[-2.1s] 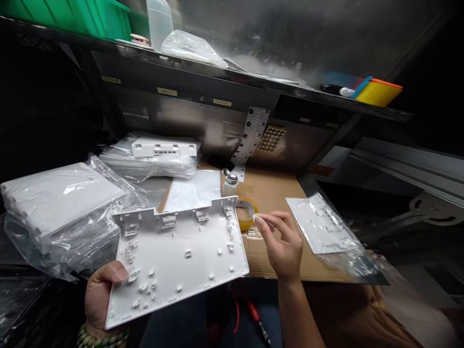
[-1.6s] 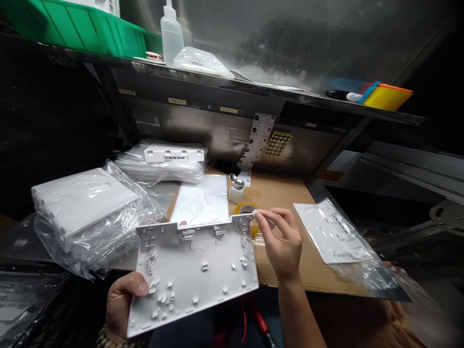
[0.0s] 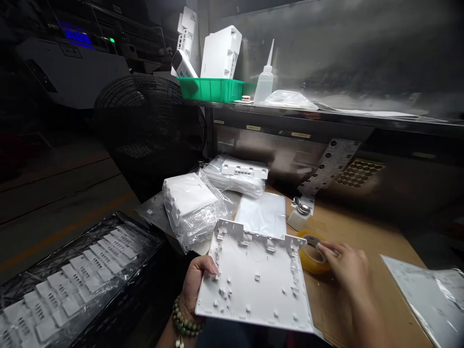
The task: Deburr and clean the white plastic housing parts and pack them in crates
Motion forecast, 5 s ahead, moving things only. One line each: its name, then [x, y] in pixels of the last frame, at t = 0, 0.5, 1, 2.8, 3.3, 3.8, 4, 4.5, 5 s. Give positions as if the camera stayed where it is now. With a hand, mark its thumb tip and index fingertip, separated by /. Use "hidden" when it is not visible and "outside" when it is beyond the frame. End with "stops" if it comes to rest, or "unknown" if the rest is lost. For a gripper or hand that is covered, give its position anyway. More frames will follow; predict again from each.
white plastic housing: [255, 276] [250, 272] [244, 274] [151, 311] [182, 321] [230, 337] [300, 336] [386, 344] [338, 329]
clear plastic bag: [262, 214] [262, 214] [262, 214] [262, 214] [262, 214] [262, 214] [262, 214] [266, 220] [265, 223]
left hand: [217, 274]/[248, 241] [211, 240]/[238, 235] [201, 240]/[230, 234] [141, 331]/[142, 320] unknown
right hand: [319, 242]/[322, 246] [322, 252]/[326, 252] outside outside unknown

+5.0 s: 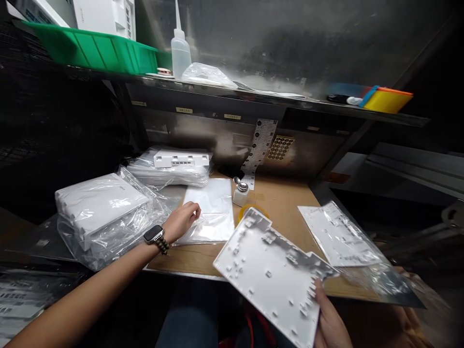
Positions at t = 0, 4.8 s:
white plastic housing: [274, 274] [337, 234]
clear plastic bag: [209, 210] [344, 246]
right hand: [313, 278]/[295, 273] [342, 269]/[337, 249]

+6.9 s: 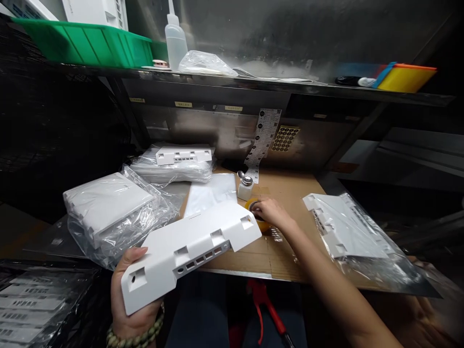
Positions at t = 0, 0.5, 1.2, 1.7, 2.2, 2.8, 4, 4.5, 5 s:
white plastic housing: [203, 247] [192, 248] [194, 248] [198, 248] [202, 245] [205, 242] [217, 258] [222, 250] [237, 249]
small white cleaning pad: [265, 215] [270, 217] [251, 225] [245, 233] [227, 243] [206, 265] hidden [298, 237] [299, 236]
right hand: [254, 213]/[253, 213] [274, 229]/[270, 212] [258, 228]/[254, 222] [249, 237]/[246, 229] [232, 249]/[228, 243] [214, 265]/[208, 262] [278, 240]/[272, 235] [306, 233]/[296, 229] [306, 231]/[293, 230]

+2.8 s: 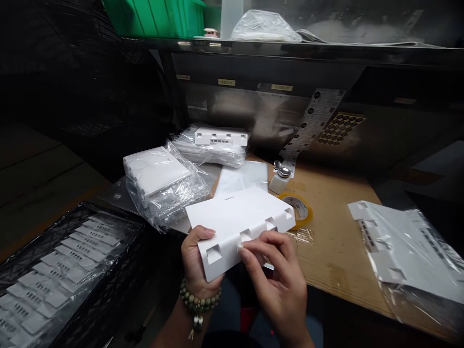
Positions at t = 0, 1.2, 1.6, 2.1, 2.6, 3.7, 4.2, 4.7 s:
white plastic housing: [238, 224] [246, 243] [255, 237] [274, 240] [271, 226] [252, 215] hidden hidden
small white cleaning pad: [241, 247] hidden [341, 245] [346, 244] [351, 247] [276, 252] [301, 246] [328, 232]
left hand: [213, 229]/[213, 206] [187, 229]/[211, 217] [226, 238]/[227, 233] [213, 257]/[241, 218] [232, 211]/[248, 208] [223, 209]/[225, 193] unknown
right hand: [248, 250]/[243, 246] [318, 241]/[308, 234] [363, 244]/[345, 236] [362, 241]/[341, 236] [367, 247]/[354, 240] [286, 256]/[282, 250] [314, 253]/[312, 245] [343, 239]/[340, 232]

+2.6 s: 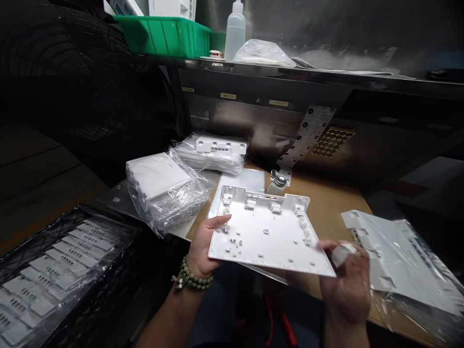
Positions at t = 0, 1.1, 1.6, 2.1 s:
white plastic housing: [267, 232] [249, 221] hidden hidden
small white cleaning pad: [342, 254] [271, 259] [294, 253] [318, 239]
left hand: [230, 216]/[245, 214] [222, 214]/[224, 199] unknown
right hand: [354, 252]/[343, 246] [280, 260]/[277, 254] [307, 259]/[305, 250] [333, 245]/[330, 238]

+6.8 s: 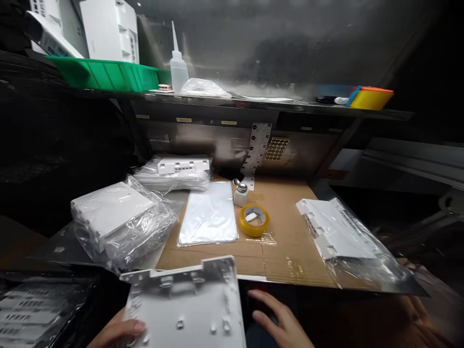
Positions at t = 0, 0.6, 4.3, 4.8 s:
white plastic housing: [187, 311] [293, 252] hidden [185, 226]
clear plastic bag: [209, 213] [209, 211] hidden [204, 225]
left hand: [144, 325]/[156, 297] [207, 246]/[211, 236] unknown
right hand: [254, 312]/[249, 297] [335, 266]/[323, 257] unknown

